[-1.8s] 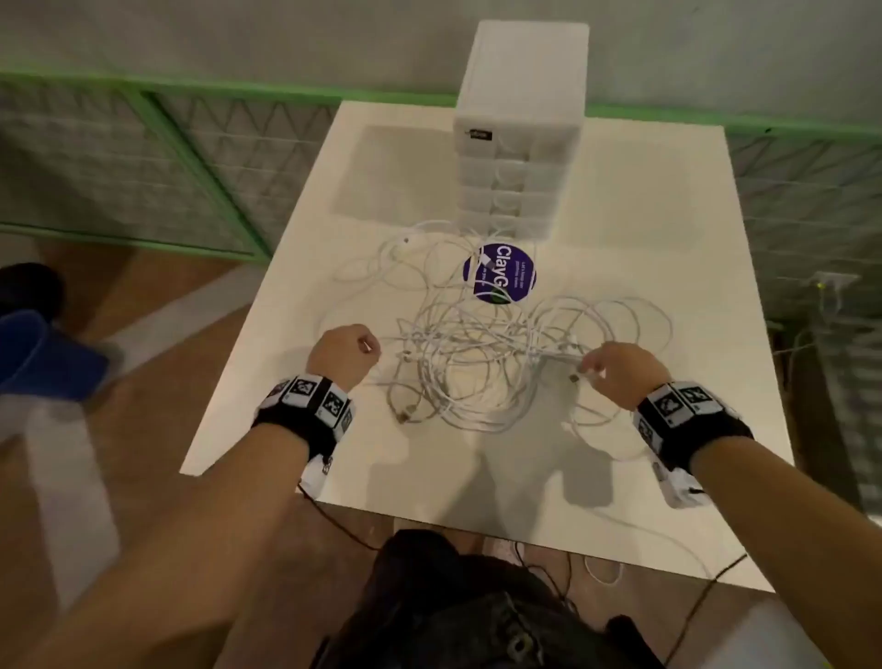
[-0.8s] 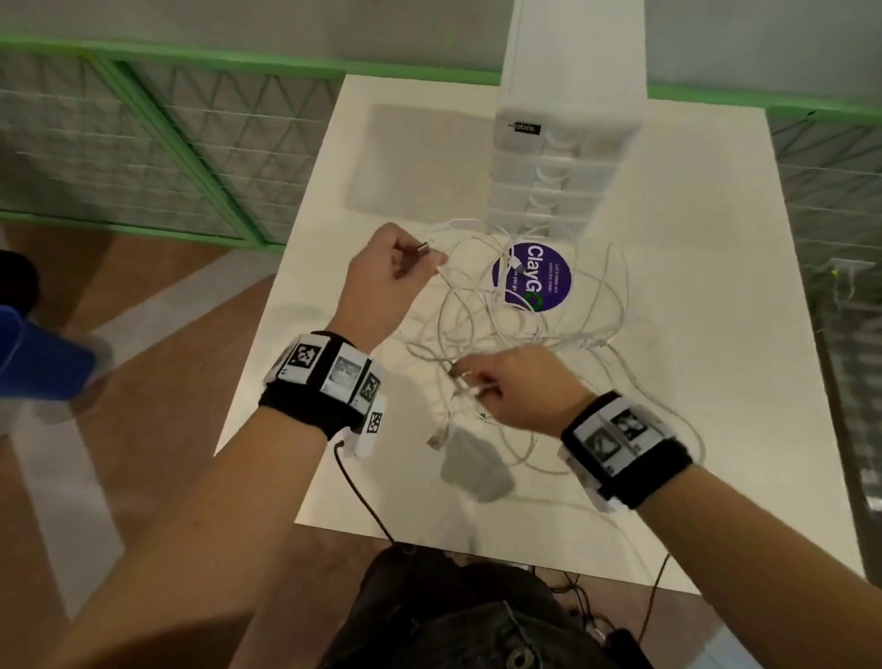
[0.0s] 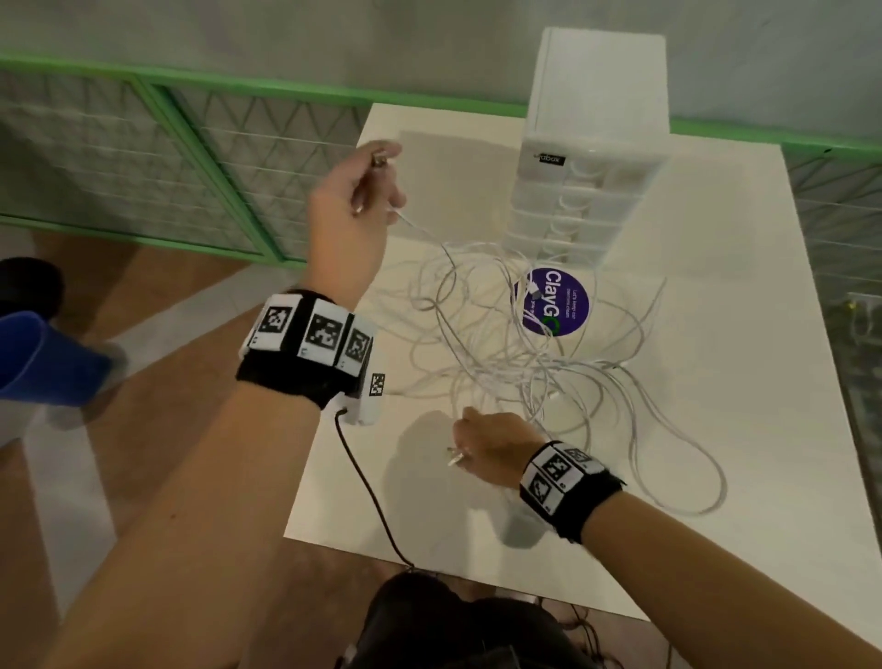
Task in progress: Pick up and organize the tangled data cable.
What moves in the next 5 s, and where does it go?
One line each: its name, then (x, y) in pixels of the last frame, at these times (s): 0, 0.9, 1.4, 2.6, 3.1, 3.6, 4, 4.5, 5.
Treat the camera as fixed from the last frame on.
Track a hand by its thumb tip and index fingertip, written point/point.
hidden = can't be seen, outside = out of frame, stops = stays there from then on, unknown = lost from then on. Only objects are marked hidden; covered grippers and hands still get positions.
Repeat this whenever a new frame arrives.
white data cables: (513, 359) (562, 352) (584, 353) (582, 339) (591, 323) (580, 315) (579, 324) (585, 345) (587, 352)
left hand: (385, 178)/(405, 157) (482, 255)/(475, 254) (514, 282)/(523, 277) (506, 222)/(493, 241) (599, 193)/(604, 192) (592, 199)/(600, 180) (588, 189)/(606, 188) (615, 220)/(647, 221) (641, 247)/(599, 275)
right hand: (458, 450)/(466, 438) (658, 356)/(640, 365) (687, 322)/(672, 315) (720, 302)/(720, 312) (694, 241)/(681, 218) (632, 213)/(602, 226) (604, 248)/(584, 248) (596, 269)/(573, 255) (615, 286)/(594, 294)

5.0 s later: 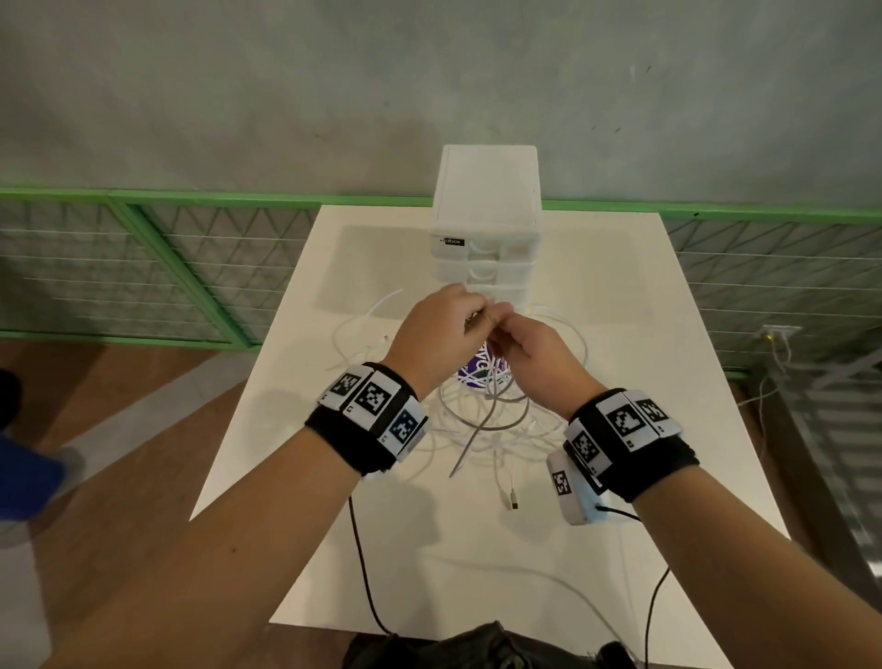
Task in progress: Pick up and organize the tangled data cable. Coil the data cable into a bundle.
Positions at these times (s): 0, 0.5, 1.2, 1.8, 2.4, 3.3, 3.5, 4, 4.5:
white data cables: (485, 393) (484, 400) (484, 398) (480, 356) (469, 373) (457, 314) (459, 310) (471, 356) (474, 355)
left hand: (507, 304)/(484, 329) (499, 333)/(470, 347) (461, 351)/(468, 324) (363, 210)/(350, 261) (446, 277)/(440, 310) (405, 250)/(425, 273) (402, 237)/(436, 262) (455, 279)/(460, 305) (473, 243)/(476, 295)
right hand: (502, 336)/(487, 344) (495, 340)/(490, 333) (498, 346)/(497, 358) (560, 387)/(556, 356) (458, 297)/(448, 294) (443, 350)/(439, 356) (426, 348)/(431, 358) (477, 289)/(449, 251) (493, 299)/(472, 298)

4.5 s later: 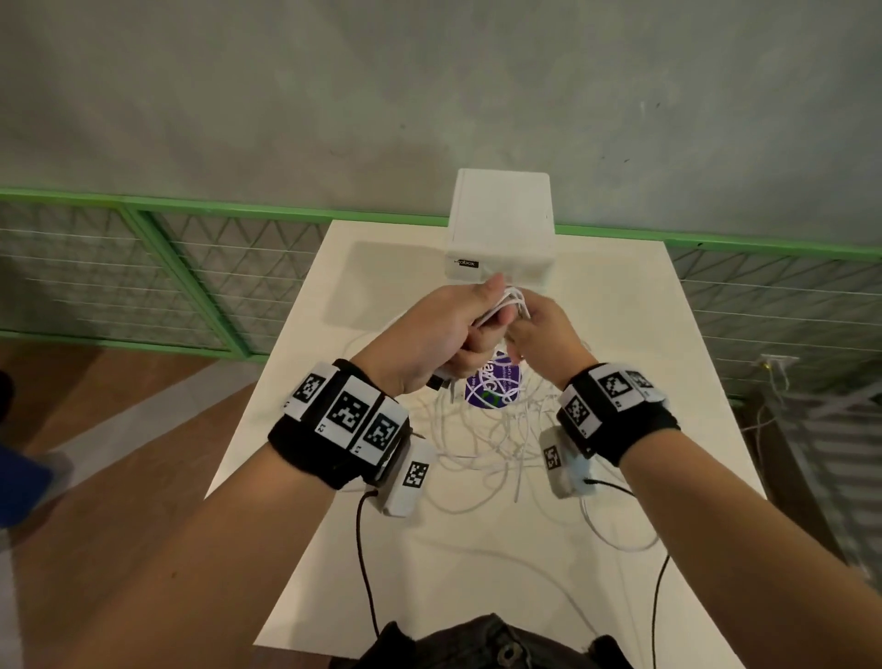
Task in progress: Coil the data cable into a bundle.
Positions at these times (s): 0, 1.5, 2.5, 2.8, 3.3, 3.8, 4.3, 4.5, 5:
white data cables: (492, 379) (426, 383) (488, 389) (487, 362) (501, 358) (480, 343) (459, 352) (451, 357) (474, 404)
left hand: (499, 270)/(501, 321) (347, 188)/(356, 174) (475, 325)/(463, 372) (455, 257)/(458, 315) (433, 209)/(447, 269) (435, 184)/(483, 253) (470, 187)/(495, 226) (467, 217)/(475, 249) (477, 324)/(459, 355)
right hand: (509, 323)/(490, 321) (438, 427)/(448, 430) (512, 317)/(516, 314) (488, 389)/(497, 395) (508, 387)/(533, 333) (477, 341)/(474, 345) (431, 380)/(434, 376) (424, 396)/(431, 389) (466, 362)/(469, 363)

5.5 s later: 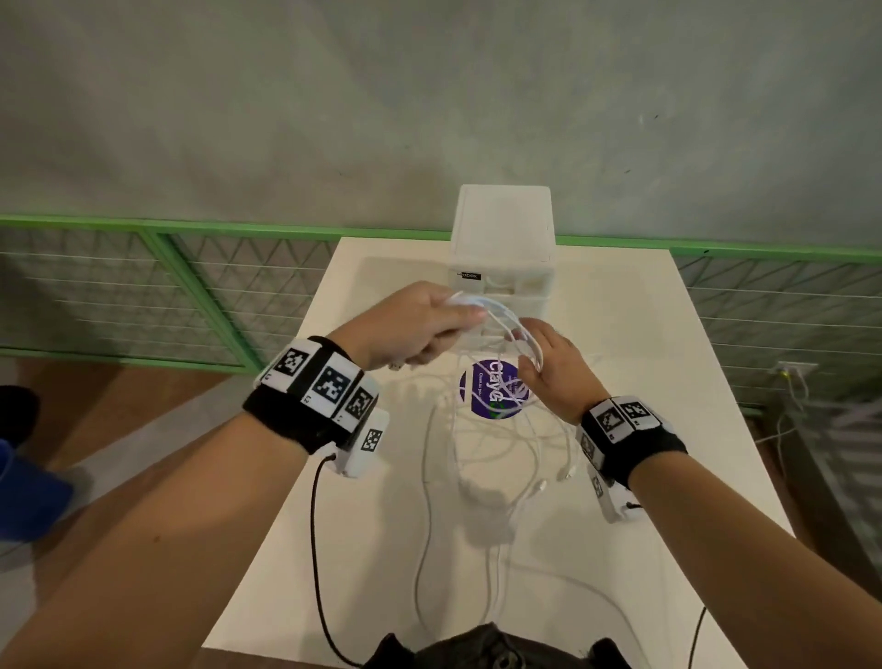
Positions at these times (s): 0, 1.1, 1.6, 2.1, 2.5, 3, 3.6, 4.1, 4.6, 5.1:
white data cables: (499, 372) (497, 382) (492, 367) (499, 353) (452, 338) (481, 388) (491, 386) (492, 372) (491, 350) (492, 351)
left hand: (481, 310)/(459, 337) (495, 294)/(470, 329) (502, 289)/(474, 343) (519, 240)/(542, 287) (420, 192)/(436, 218) (476, 300)/(454, 323) (482, 316)/(454, 342) (444, 285)/(425, 308) (383, 263)/(365, 294) (383, 244)/(370, 272)
right hand: (520, 358)/(510, 335) (488, 323)/(534, 237) (499, 321)/(492, 335) (470, 367)/(465, 382) (448, 369)/(456, 379) (463, 344)/(466, 344) (494, 356)/(495, 349) (521, 344)/(516, 345) (603, 376)/(586, 377) (622, 407)/(623, 416)

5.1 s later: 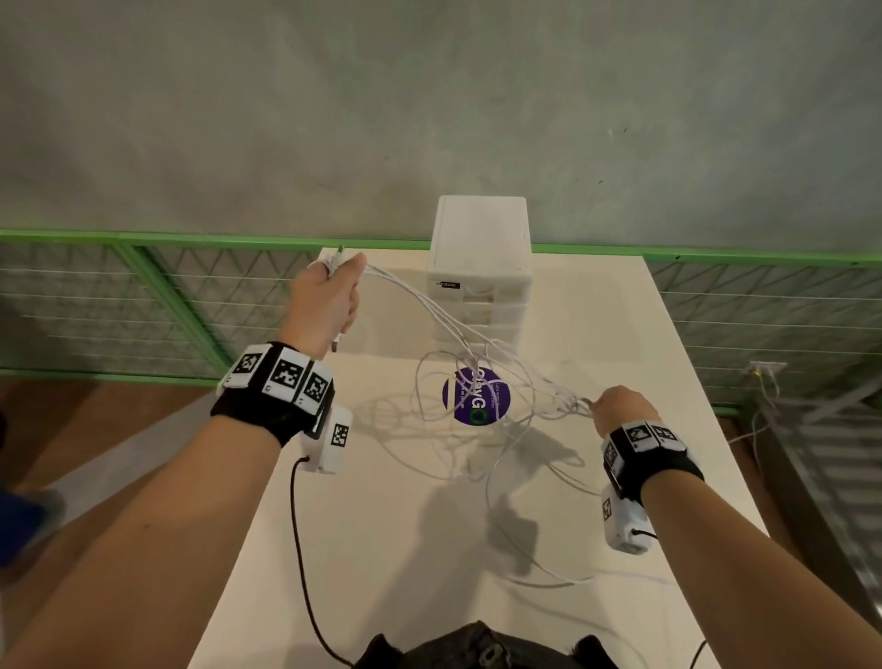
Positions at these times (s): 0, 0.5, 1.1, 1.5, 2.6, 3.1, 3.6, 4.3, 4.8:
white data cables: (471, 359) (470, 367) (479, 364) (451, 348) (445, 400) (502, 418) (508, 434) (457, 409) (438, 364)
left hand: (361, 255)/(349, 283) (474, 291)/(453, 319) (464, 243)/(481, 319) (405, 228)/(449, 273) (452, 350)/(440, 363) (553, 454)/(511, 430) (539, 467)/(512, 444) (465, 356)/(461, 381) (441, 293)/(444, 308)
right hand: (599, 410)/(601, 418) (462, 344)/(458, 310) (483, 331)/(479, 348) (443, 376)/(453, 377) (488, 272)/(483, 295) (504, 259)/(498, 287) (562, 247)/(543, 272) (495, 338)/(478, 323) (456, 368)/(438, 372)

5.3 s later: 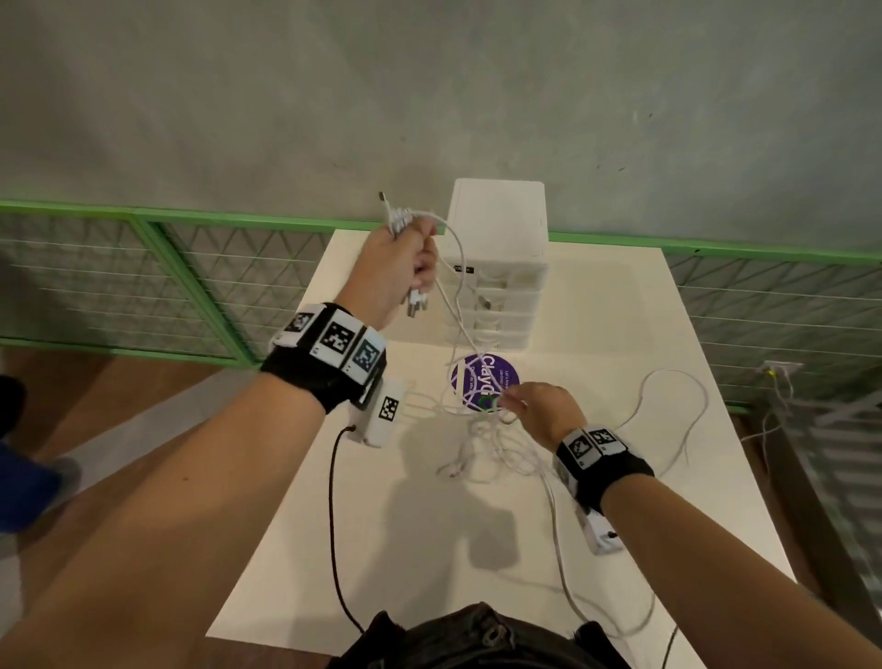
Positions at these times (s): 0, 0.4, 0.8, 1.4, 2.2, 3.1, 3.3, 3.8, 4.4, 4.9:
white data cables: (455, 331) (448, 294) (446, 344) (428, 353) (467, 309) (446, 296) (460, 362) (464, 352) (434, 309) (462, 323)
left hand: (426, 221)/(439, 237) (313, 161)/(319, 168) (410, 241)/(413, 251) (397, 300)/(382, 324) (463, 229)/(461, 290) (473, 276)/(451, 292) (462, 317)/(444, 336) (438, 321)/(406, 323) (310, 225)/(286, 245) (418, 271)/(398, 282)
right hand: (504, 397)/(505, 401) (606, 426)/(596, 411) (549, 348)/(546, 310) (465, 302)/(485, 256) (462, 329)/(453, 337) (428, 339)/(426, 339) (435, 366)/(442, 363) (489, 386)/(483, 374) (572, 377)/(570, 376) (486, 345)/(494, 285)

